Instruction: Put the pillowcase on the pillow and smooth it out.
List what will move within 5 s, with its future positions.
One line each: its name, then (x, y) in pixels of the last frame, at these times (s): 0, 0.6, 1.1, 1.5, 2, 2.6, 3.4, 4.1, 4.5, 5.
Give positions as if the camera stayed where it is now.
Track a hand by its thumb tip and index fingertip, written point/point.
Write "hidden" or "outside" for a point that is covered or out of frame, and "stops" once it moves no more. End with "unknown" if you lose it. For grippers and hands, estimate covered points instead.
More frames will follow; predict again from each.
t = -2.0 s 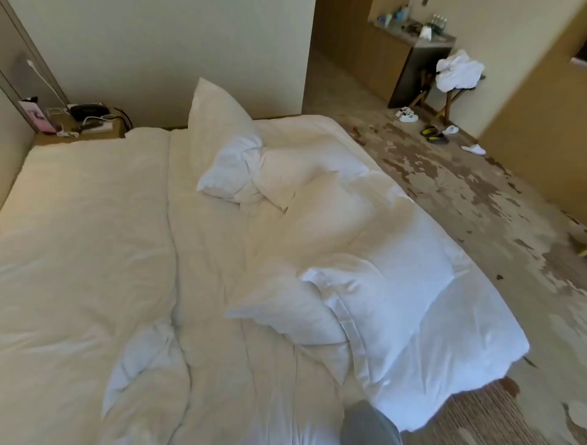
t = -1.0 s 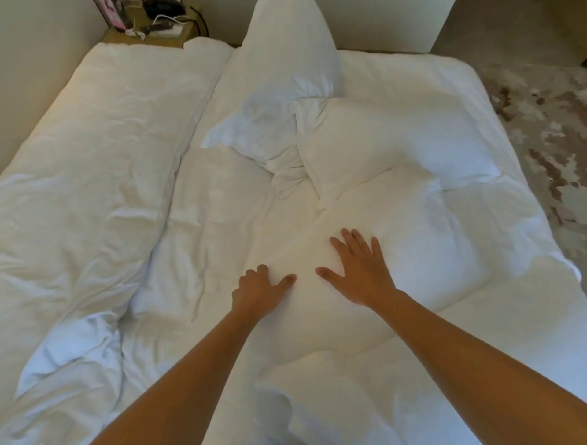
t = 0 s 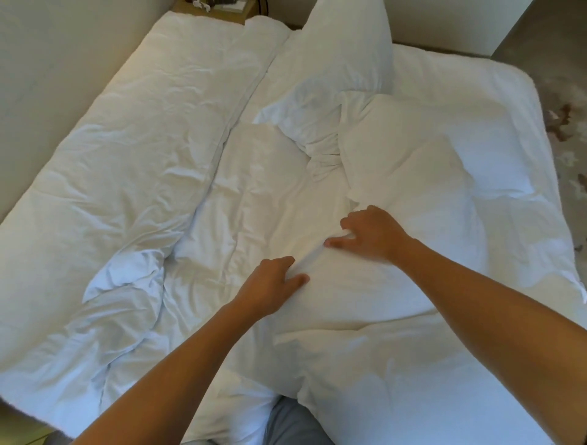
large white pillow: (367, 271) (267, 292) outside outside (3, 444) outside (18, 425) outside outside outside
left hand: (306, 274)/(285, 283) (211, 283)/(190, 301) outside outside outside outside outside outside outside outside
right hand: (326, 240)/(359, 238) (239, 238)/(296, 238) outside (23, 376)/(61, 385) (83, 345)/(108, 345) (89, 350)/(95, 360) (109, 324)/(122, 340) (73, 310)/(83, 318) outside outside

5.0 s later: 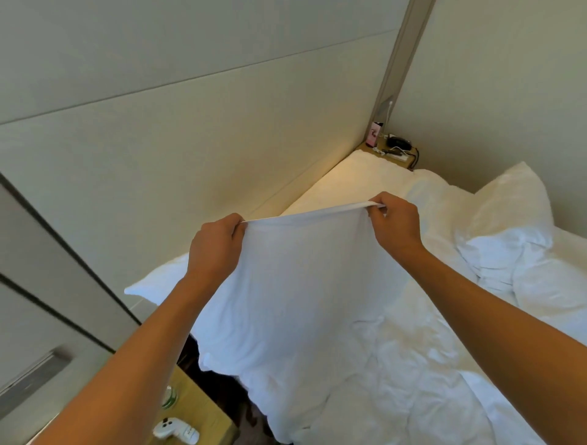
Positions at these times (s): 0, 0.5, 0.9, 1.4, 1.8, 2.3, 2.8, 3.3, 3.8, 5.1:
large white pillow: (293, 284) (272, 248) (287, 227) (281, 229) (279, 225) (294, 219) (321, 230) (292, 200) (277, 199) (265, 203)
left hand: (238, 221)/(239, 237) (218, 187)/(218, 201) (245, 208)/(244, 220) (239, 213)/(239, 220) (233, 211)/(234, 221) (252, 189)/(251, 203) (274, 200)/(273, 211) (251, 177)/(253, 184) (235, 169)/(237, 176) (257, 212)/(251, 200)
right hand: (371, 204)/(369, 207) (321, 170)/(319, 173) (320, 188)/(321, 192) (310, 186)/(313, 189) (309, 185)/(314, 189) (336, 172)/(335, 171) (352, 182)/(349, 181) (325, 155)/(323, 156) (305, 145)/(305, 148) (276, 209)/(291, 195)

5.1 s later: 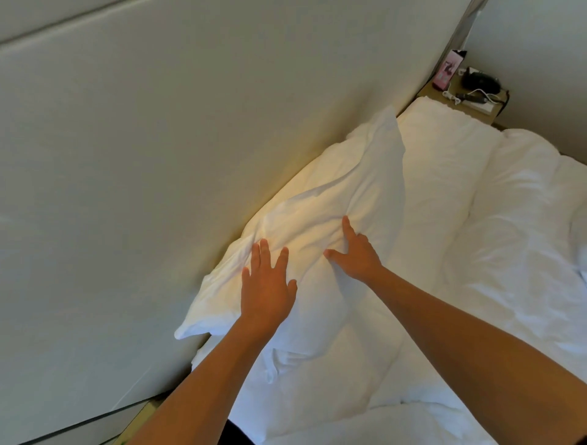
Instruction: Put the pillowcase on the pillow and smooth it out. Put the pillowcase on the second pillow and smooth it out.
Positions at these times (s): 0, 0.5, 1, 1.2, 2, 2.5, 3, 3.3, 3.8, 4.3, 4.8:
large white pillow: (307, 243) (294, 229) stops
left hand: (296, 273)/(283, 244) (367, 331)/(349, 300) outside outside outside outside outside outside outside outside outside
right hand: (325, 248)/(347, 218) (428, 344)/(432, 315) outside unknown

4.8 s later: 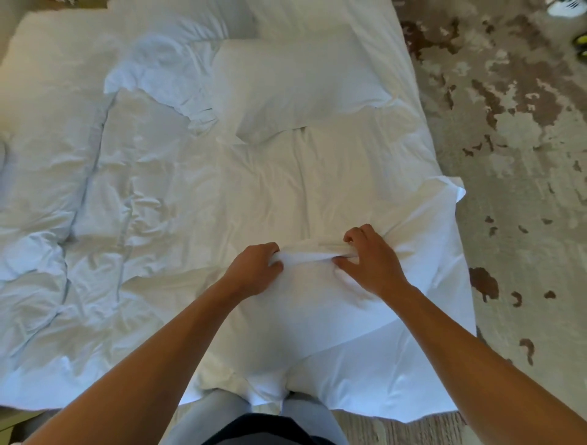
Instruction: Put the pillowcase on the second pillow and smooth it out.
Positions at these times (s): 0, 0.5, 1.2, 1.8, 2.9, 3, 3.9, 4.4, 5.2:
smaller white pillow: (321, 303) (318, 312) (321, 299) (156, 300) outside outside outside outside outside
left hand: (278, 263)/(274, 265) (275, 278)/(276, 281) (231, 261)/(234, 280) (8, 281)/(36, 291) outside outside outside outside outside
right hand: (336, 262)/(348, 243) (346, 262)/(357, 252) (361, 225)/(364, 230) (220, 202)/(228, 214) (5, 306)/(21, 309) (11, 299)/(27, 299) outside outside outside

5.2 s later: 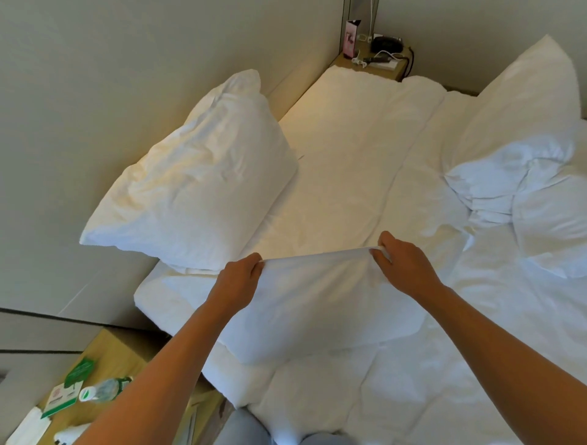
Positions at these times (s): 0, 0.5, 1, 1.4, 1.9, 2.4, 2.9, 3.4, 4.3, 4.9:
smaller white pillow: (321, 303) (317, 287) (281, 203) (280, 220) (272, 227) (291, 232) (271, 220) (287, 222) (266, 222) (261, 221)
left hand: (259, 262)/(258, 272) (237, 231)/(238, 242) (201, 186)/(208, 194) (221, 201)/(229, 209) (205, 201)/(212, 207) (227, 210)/(232, 220) (202, 195)/(208, 203) (228, 203)/(234, 209) (218, 196)/(205, 184) (229, 226)/(229, 201)
right hand: (373, 250)/(386, 254) (368, 216)/(367, 216) (324, 114)/(322, 115) (317, 137)/(315, 139) (295, 143)/(292, 146) (316, 152)/(315, 156) (298, 135)/(296, 139) (316, 143)/(314, 149) (276, 187)/(295, 170) (257, 206)/(285, 205)

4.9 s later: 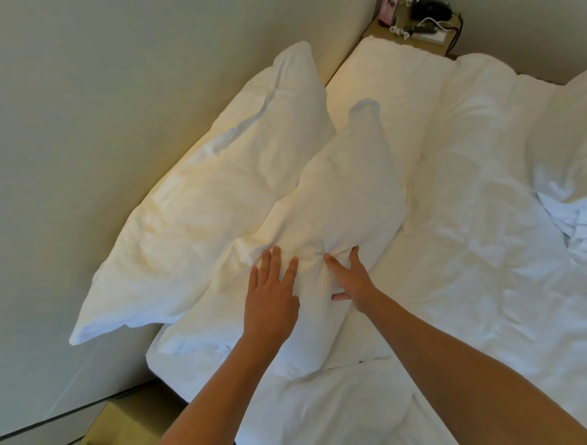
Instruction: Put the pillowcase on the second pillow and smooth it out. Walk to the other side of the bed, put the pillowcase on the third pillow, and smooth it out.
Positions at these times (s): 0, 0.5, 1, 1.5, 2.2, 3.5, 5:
left hand: (296, 294)/(293, 255) (348, 292)/(333, 270) outside unknown
right hand: (326, 254)/(356, 245) (399, 320)/(394, 317) outside unknown

